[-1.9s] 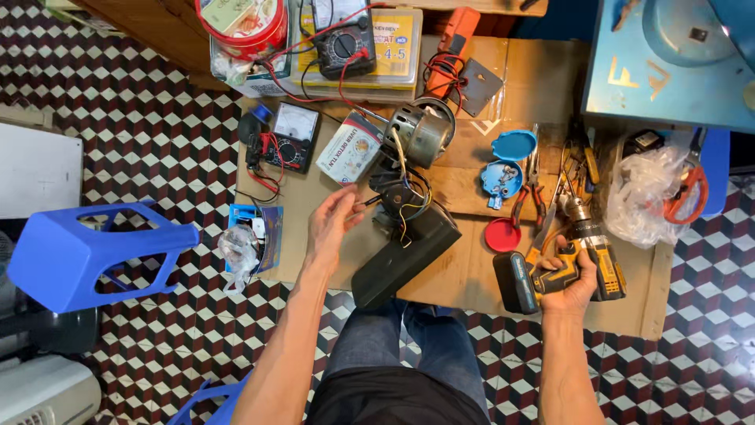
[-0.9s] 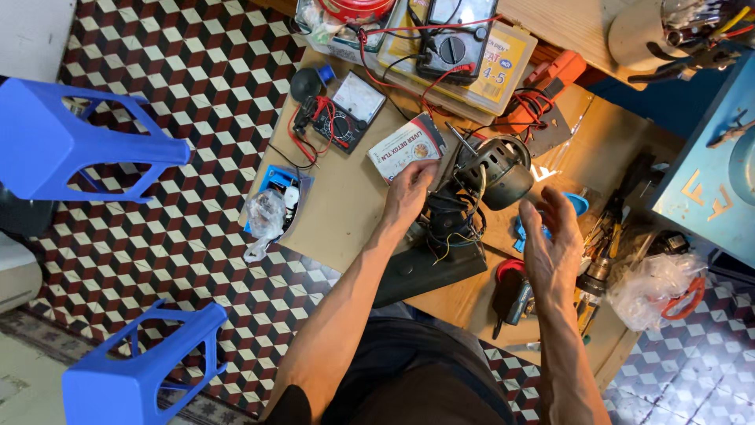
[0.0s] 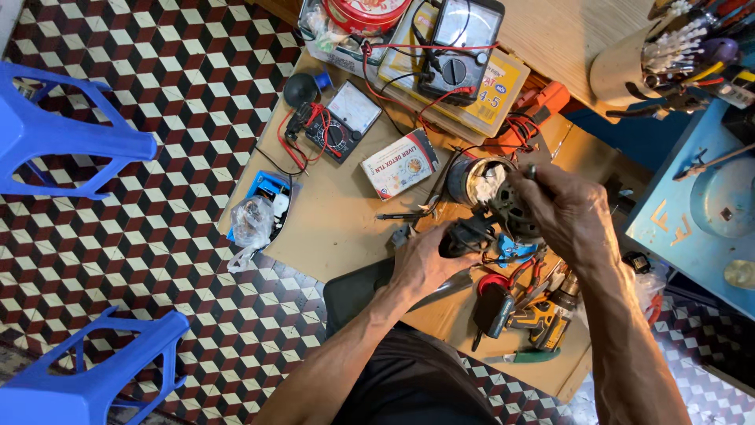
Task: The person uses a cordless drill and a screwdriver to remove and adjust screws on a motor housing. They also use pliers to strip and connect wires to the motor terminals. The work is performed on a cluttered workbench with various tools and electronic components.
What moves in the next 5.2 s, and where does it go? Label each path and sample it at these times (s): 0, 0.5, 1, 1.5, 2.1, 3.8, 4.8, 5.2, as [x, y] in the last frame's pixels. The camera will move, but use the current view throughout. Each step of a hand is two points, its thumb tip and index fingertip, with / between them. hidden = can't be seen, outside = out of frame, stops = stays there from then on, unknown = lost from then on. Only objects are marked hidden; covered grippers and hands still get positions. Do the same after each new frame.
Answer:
metal fan motor on black stand: [513, 207] [489, 185] [487, 191] [479, 200] [504, 203] [503, 213] [502, 225] [503, 226]
purple-handled screwdriver: hidden hidden hidden hidden [747, 74] hidden [569, 288] [569, 292]
left hand: [473, 261]/[461, 226] [469, 243]/[451, 220] [461, 245]/[439, 222] [461, 257]/[437, 239] [491, 234]/[491, 158] [488, 242]/[523, 190] [495, 257]/[519, 197] [496, 257]/[518, 197]
right hand: [516, 184]/[518, 180] [512, 184]/[508, 175] [511, 194]/[516, 173] [560, 371]/[557, 363] [579, 229]/[608, 210] outside [581, 303]/[602, 303] [580, 303]/[597, 308]

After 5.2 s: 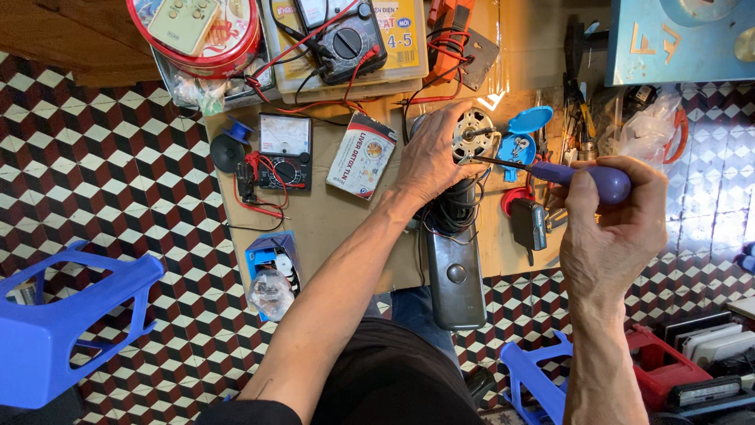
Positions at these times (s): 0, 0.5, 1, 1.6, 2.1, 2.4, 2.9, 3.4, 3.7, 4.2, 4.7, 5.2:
purple-handled screwdriver: [564, 175] [559, 175] [559, 177] [561, 190] [540, 181] [535, 187] [530, 189] [541, 178] [554, 185] [538, 176] [528, 164] [521, 178]
left hand: [484, 170]/[468, 101] [485, 171]/[468, 101] [485, 171]/[469, 102] [493, 177]/[478, 110] [499, 180]/[475, 113] [492, 181]/[476, 115] [490, 175]/[476, 112] stops
right hand: [582, 175]/[602, 169] [580, 176]/[602, 166] [571, 180]/[595, 166] [539, 174]/[540, 203] [571, 201]/[545, 179] [532, 197]/[540, 197] [537, 202]/[557, 201] [556, 204]/[564, 182] [536, 177]/[545, 202] [539, 181]/[553, 198] [537, 168]/[571, 168] [536, 212]/[539, 173]

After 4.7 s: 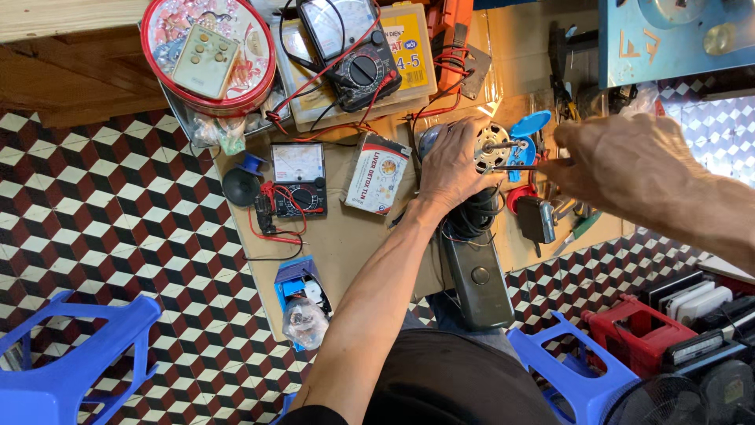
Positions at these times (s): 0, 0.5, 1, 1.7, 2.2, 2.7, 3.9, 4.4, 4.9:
metal fan motor on black stand: [488, 150] [486, 151] [485, 148] [483, 146] [484, 147] [486, 145] [486, 145] [485, 149] [469, 155]
purple-handled screwdriver: [546, 168] [549, 184] [554, 168] [538, 163] [541, 154] [553, 162] [546, 160] [572, 186] [473, 173]
left hand: [501, 178]/[485, 122] [500, 178]/[483, 120] [499, 177]/[484, 118] [499, 176]/[482, 118] [497, 175]/[481, 118] [499, 176]/[481, 116] [500, 175]/[482, 116] [500, 176]/[483, 118] [472, 177]/[465, 129]
right hand: [552, 170]/[581, 167] [563, 212]/[561, 176] [571, 182]/[574, 159] [573, 191]/[540, 168] [571, 170]/[540, 157] [569, 177]/[572, 149] [595, 173]/[567, 149] [583, 200]/[595, 188] [475, 181]/[485, 172]

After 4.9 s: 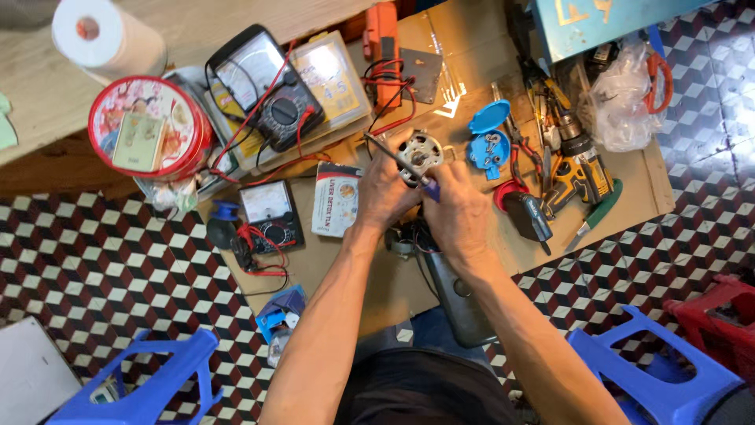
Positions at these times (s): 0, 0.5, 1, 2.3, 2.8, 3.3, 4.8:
metal fan motor on black stand: [419, 158] [409, 169] stops
purple-handled screwdriver: [419, 177] [496, 207] [514, 197] [500, 168] [501, 170] [496, 165] [551, 180]
left hand: [429, 180]/[405, 133] [432, 197]/[398, 143] stops
right hand: [424, 186]/[431, 174] [475, 203]/[481, 193] [498, 185]/[491, 183] [484, 170]/[481, 161] [484, 170]/[485, 161] [482, 162]/[482, 161] [532, 179]/[531, 168]

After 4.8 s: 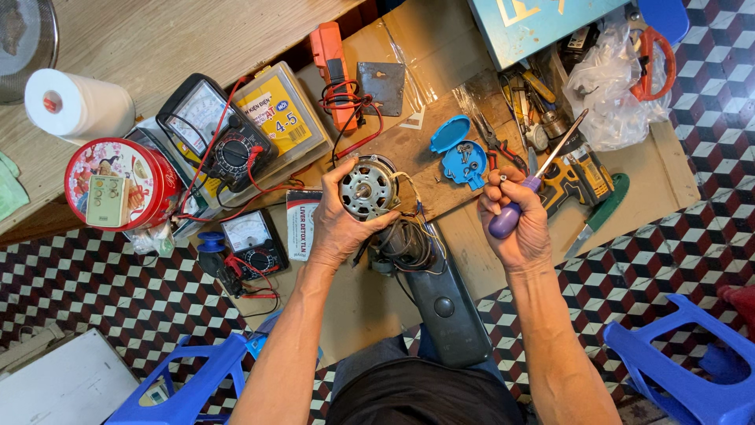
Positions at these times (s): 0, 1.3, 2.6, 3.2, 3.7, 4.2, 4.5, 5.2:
metal fan motor on black stand: [367, 191] [373, 174] stops
purple-handled screwdriver: [530, 185] [433, 206] [386, 190] [403, 192] [391, 185] [389, 187] [387, 185] [381, 187]
small metal screw: [504, 178] [395, 204] hidden hidden hidden hidden hidden hidden
left hand: [396, 217]/[351, 164] [402, 202]/[356, 146] [390, 192]/[356, 149] [399, 195]/[357, 148] [393, 192]/[357, 145] stops
right hand: [508, 186]/[508, 172] [405, 207]/[400, 203] [373, 198]/[385, 185] [385, 198]/[393, 188] [378, 195]/[387, 184] [375, 195]/[383, 184] [377, 195]/[384, 185] [371, 194]/[380, 183]

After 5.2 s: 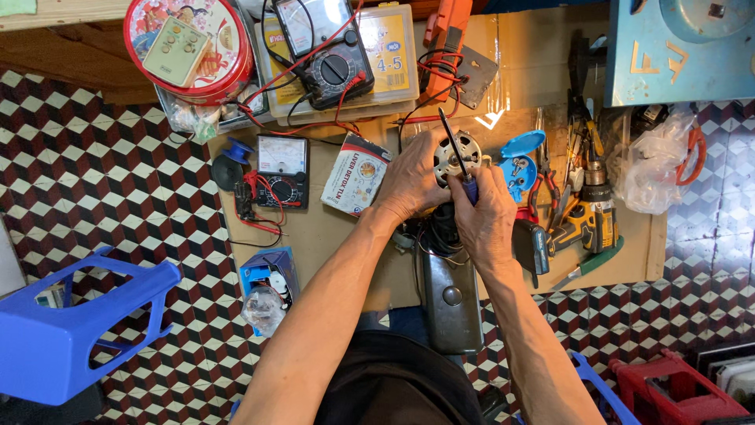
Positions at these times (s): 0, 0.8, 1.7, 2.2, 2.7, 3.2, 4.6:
metal fan motor on black stand: [455, 161] [455, 160] [457, 163] [456, 156] [458, 154] [459, 154] [477, 161]
purple-handled screwdriver: [465, 177] [463, 175] [534, 238] [545, 231] [538, 216] [515, 195] [543, 194]
left hand: [457, 184]/[451, 132] [457, 184]/[452, 131] [473, 194]/[454, 128] [469, 191]/[456, 122] [473, 190]/[457, 122] [475, 189]/[457, 121] [490, 195]/[472, 126]
right hand: [451, 180]/[465, 173] [447, 179]/[465, 176] [540, 233]/[531, 220] [561, 242]/[572, 239] [556, 228]/[566, 227] [534, 218]/[536, 203] [602, 209]/[546, 182]

